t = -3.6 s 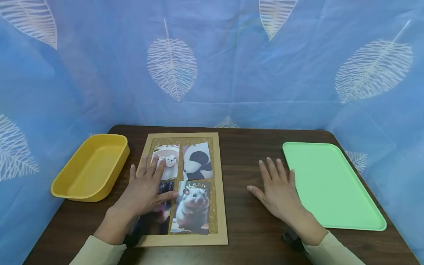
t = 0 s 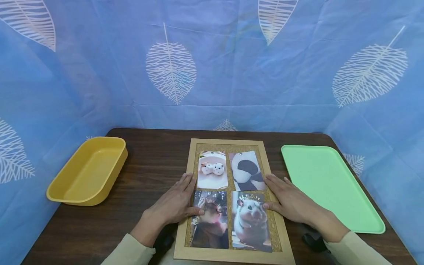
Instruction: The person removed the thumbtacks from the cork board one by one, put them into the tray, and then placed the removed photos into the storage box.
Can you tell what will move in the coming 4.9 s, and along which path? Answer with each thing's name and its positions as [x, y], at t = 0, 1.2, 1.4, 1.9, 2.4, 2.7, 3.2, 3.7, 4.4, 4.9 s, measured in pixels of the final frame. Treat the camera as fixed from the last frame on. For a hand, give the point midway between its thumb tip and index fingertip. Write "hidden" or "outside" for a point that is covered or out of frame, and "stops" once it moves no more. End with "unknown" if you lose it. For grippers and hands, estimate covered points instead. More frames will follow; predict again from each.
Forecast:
yellow plastic storage box: [88, 171] [88, 171] [88, 171] [87, 170] [98, 174] [114, 177] [126, 183] [122, 185] [114, 190] [109, 193]
left hand: [205, 194] [145, 166] [128, 165] [124, 173] [136, 177] [152, 183] [165, 185] [164, 182] unknown

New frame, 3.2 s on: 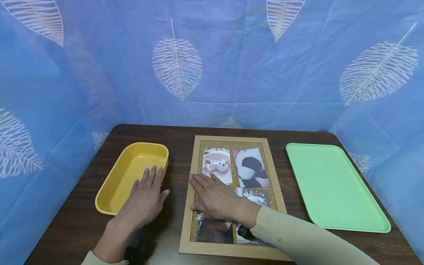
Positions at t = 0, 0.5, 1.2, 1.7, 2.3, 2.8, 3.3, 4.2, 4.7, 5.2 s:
yellow plastic storage box: [132, 178] [129, 180] [121, 185] [115, 188] stops

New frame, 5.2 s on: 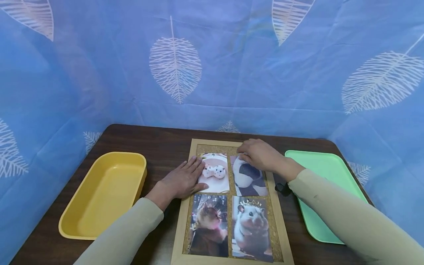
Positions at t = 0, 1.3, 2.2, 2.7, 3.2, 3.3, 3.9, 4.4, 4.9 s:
right hand: [243, 156] [217, 155] stops

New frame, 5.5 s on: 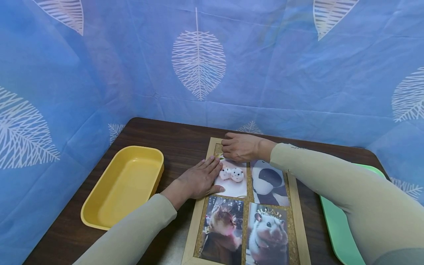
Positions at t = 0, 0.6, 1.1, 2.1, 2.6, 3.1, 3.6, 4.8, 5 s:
right hand: [233, 156] [233, 156] [234, 154] [236, 152] [241, 153] [264, 155] [300, 158] [359, 187] [359, 190]

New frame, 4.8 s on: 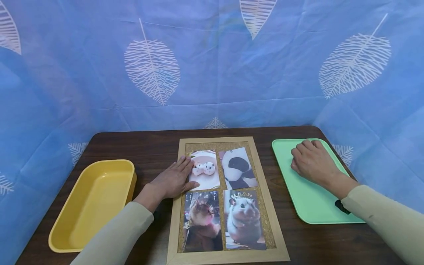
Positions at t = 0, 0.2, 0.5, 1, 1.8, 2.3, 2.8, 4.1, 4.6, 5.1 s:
right hand: [304, 158] [304, 160] [303, 162] [303, 163] [284, 160] [258, 157] [229, 164] [219, 174] stops

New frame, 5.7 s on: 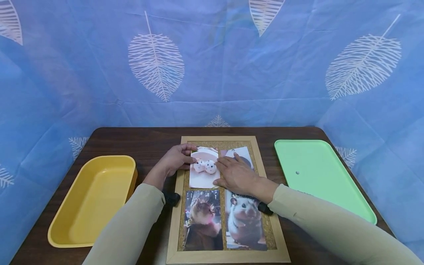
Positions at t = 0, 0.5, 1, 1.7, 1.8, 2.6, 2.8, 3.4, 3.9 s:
pink photo of two white hamsters: [205, 167] [204, 168] [205, 166] [202, 162] [200, 163] [198, 161] [195, 159] [165, 160] [128, 165]
left hand: [202, 154] [203, 156] [203, 156] [200, 152] [199, 151] [196, 147] [192, 145] [163, 146] [128, 150]

